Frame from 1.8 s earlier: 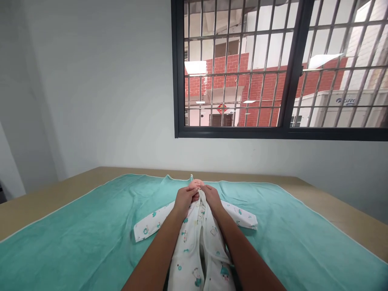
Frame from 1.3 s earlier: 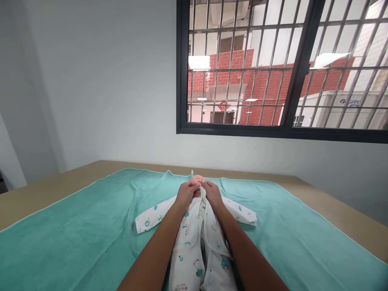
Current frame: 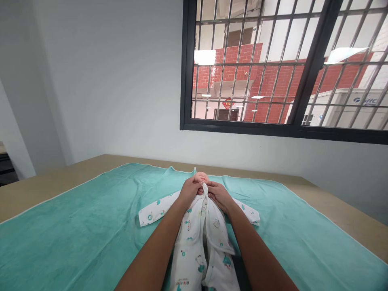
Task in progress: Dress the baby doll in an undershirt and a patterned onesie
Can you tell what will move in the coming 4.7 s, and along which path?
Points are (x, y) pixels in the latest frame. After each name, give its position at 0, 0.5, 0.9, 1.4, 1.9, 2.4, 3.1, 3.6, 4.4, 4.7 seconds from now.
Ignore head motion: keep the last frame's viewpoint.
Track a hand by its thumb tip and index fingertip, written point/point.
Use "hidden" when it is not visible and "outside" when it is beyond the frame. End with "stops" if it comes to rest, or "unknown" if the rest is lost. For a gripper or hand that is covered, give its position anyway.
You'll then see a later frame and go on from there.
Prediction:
white baby top with teal print: (204, 208) (203, 208) (203, 208) (203, 208) (202, 207) (201, 207) (201, 213) stops
left hand: (205, 183)/(204, 184) (204, 185)/(203, 181) (204, 184)/(201, 179) (205, 188)/(201, 179) (202, 188)/(201, 182) (198, 185)/(197, 182) (202, 202)/(204, 200) (200, 198)/(200, 198) (203, 199)/(201, 202) (203, 199)/(201, 202)
right hand: (204, 186)/(203, 186) (203, 188)/(203, 185) (205, 187)/(204, 184) (206, 182)/(205, 186) (205, 186)/(205, 186) (205, 186)/(206, 186) (205, 204)/(208, 205) (206, 203)/(208, 206) stops

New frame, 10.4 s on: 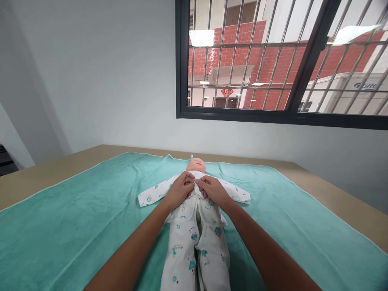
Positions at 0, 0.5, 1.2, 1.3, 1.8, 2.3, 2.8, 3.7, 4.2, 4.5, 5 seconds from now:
left hand: (195, 184)/(195, 179) (194, 186)/(195, 180) (192, 185)/(192, 185) (191, 190)/(192, 190) (196, 199)/(194, 200) (197, 198)/(194, 202) (198, 201)/(195, 206) (199, 199)/(196, 203) (198, 200)/(198, 201) (199, 201)/(198, 203) (199, 203)/(198, 200)
right hand: (198, 182)/(201, 188) (198, 186)/(200, 189) (200, 185)/(201, 186) (198, 190)/(201, 193) (201, 202)/(204, 207) (201, 200)/(203, 204) (201, 202)/(202, 206) (202, 201)/(202, 205) (202, 201)/(202, 204) stops

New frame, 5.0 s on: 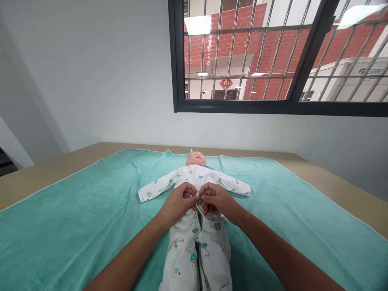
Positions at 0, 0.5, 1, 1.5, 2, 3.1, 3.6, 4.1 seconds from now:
white baby top with teal print: (197, 184) (197, 185) (197, 186) (196, 188) (197, 189) (195, 191) (196, 191) (199, 192)
left hand: (199, 196)/(197, 194) (194, 199)/(196, 194) (189, 192)/(191, 190) (181, 184)/(175, 196) (177, 192)/(168, 204) (141, 177)/(136, 172) (144, 189)/(146, 180) (173, 220)/(171, 228)
right hand: (201, 197)/(201, 195) (200, 198)/(202, 195) (202, 195)/(202, 194) (197, 208)/(211, 211) (196, 206)/(211, 216) (252, 178)/(252, 175) (247, 183)/(246, 178) (221, 226)/(227, 227)

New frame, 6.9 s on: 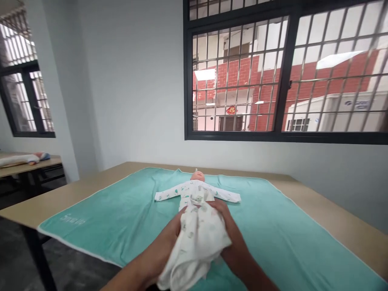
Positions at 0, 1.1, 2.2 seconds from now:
crumpled white patterned baby garment: (197, 238) (261, 219) (261, 219)
left hand: (209, 240)/(208, 208) (190, 181)/(193, 178) (194, 185)/(198, 182)
right hand: (204, 228)/(205, 204) (202, 185)/(202, 187) (199, 184)/(200, 186)

